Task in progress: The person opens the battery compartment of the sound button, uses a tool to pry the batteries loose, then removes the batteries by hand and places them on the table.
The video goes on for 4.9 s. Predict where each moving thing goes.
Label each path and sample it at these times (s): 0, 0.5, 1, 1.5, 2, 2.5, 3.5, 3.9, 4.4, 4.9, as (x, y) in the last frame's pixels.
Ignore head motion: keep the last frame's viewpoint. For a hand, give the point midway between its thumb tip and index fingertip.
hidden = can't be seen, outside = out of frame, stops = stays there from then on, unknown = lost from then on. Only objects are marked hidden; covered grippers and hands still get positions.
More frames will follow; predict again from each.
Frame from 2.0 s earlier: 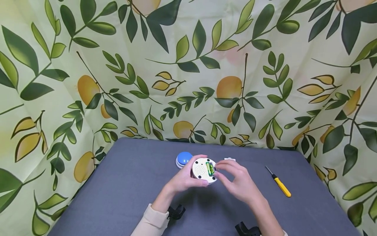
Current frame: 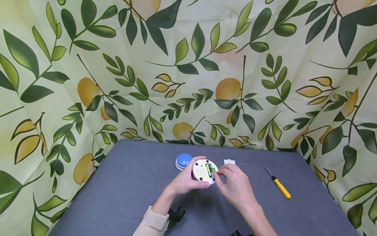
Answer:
green battery: (211, 169) (216, 168) (218, 166) (226, 157) (229, 160) (230, 167) stops
right hand: (218, 177) (223, 172) (225, 168) (233, 159) (236, 162) (237, 167) (237, 168) (238, 168) (238, 158) (230, 156)

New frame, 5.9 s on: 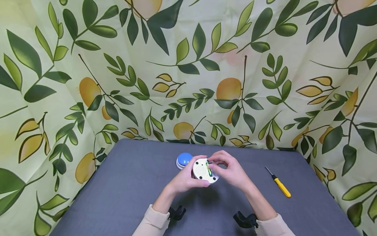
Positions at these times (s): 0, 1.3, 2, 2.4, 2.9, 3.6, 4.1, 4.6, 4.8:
green battery: (209, 170) (212, 169) (218, 168) (225, 166) (231, 167) stops
right hand: (211, 166) (218, 167) (226, 169) (232, 168) (239, 168) (239, 171) (238, 170) (239, 169) (240, 166)

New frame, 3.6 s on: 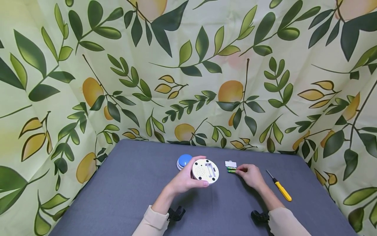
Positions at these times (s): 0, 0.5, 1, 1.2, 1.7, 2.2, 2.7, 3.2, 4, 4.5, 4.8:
round white sound button: (206, 172) (206, 171) (206, 171) (206, 171) (206, 170) (205, 168) (213, 166) (227, 165) (246, 170) (248, 175) (249, 177)
left hand: (209, 172) (209, 172) (209, 172) (209, 172) (209, 171) (207, 167) (205, 163) (220, 164) (241, 171) (245, 178) (245, 180)
right hand: (240, 173) (239, 173) (240, 172) (241, 169) (232, 169) (220, 174) (221, 172) (234, 168) (253, 173) (257, 179) (258, 181)

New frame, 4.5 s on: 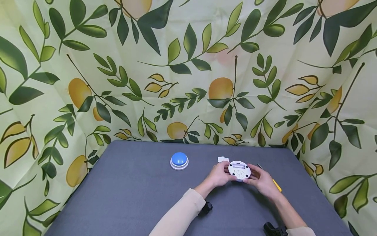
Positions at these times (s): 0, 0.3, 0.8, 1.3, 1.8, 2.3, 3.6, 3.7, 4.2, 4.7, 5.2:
blue-topped sound button: (179, 161) (179, 161) (179, 161) (179, 161) (179, 161) (179, 161) (180, 161) (180, 160) (183, 159) (190, 163) (195, 165)
left hand: (237, 173) (237, 175) (231, 174) (213, 164) (193, 160) (177, 159) (177, 161) (177, 160) (179, 159) (186, 163) (191, 163)
right hand: (248, 174) (249, 176) (250, 170) (235, 162) (217, 158) (199, 158) (186, 162) (186, 162) (189, 161) (197, 165) (203, 167)

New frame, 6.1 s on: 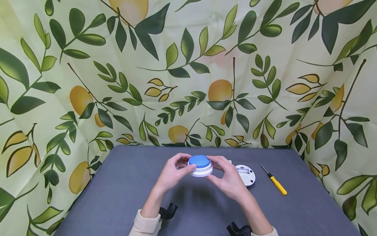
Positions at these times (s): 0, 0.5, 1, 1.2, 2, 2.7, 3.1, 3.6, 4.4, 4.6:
left hand: (195, 164) (197, 166) (199, 166) (198, 166) (198, 166) (203, 166) (205, 166) (207, 171) stops
right hand: (207, 169) (208, 169) (211, 166) (210, 166) (209, 166) (214, 164) (212, 165) (210, 170) (213, 165) (211, 166)

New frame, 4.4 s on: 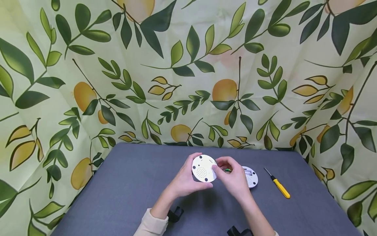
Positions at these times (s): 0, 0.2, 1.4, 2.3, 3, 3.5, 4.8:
blue-topped sound button: (204, 168) (205, 169) (205, 171) (200, 167) (190, 164) (186, 163) (184, 162)
white battery cover: (211, 165) (212, 165) (211, 166) (204, 161) (204, 155) (202, 149) (201, 162)
left hand: (208, 170) (209, 170) (210, 173) (204, 168) (193, 166) (190, 164) (188, 164)
right hand: (216, 165) (214, 167) (212, 168) (209, 165) (210, 155) (207, 149) (203, 162)

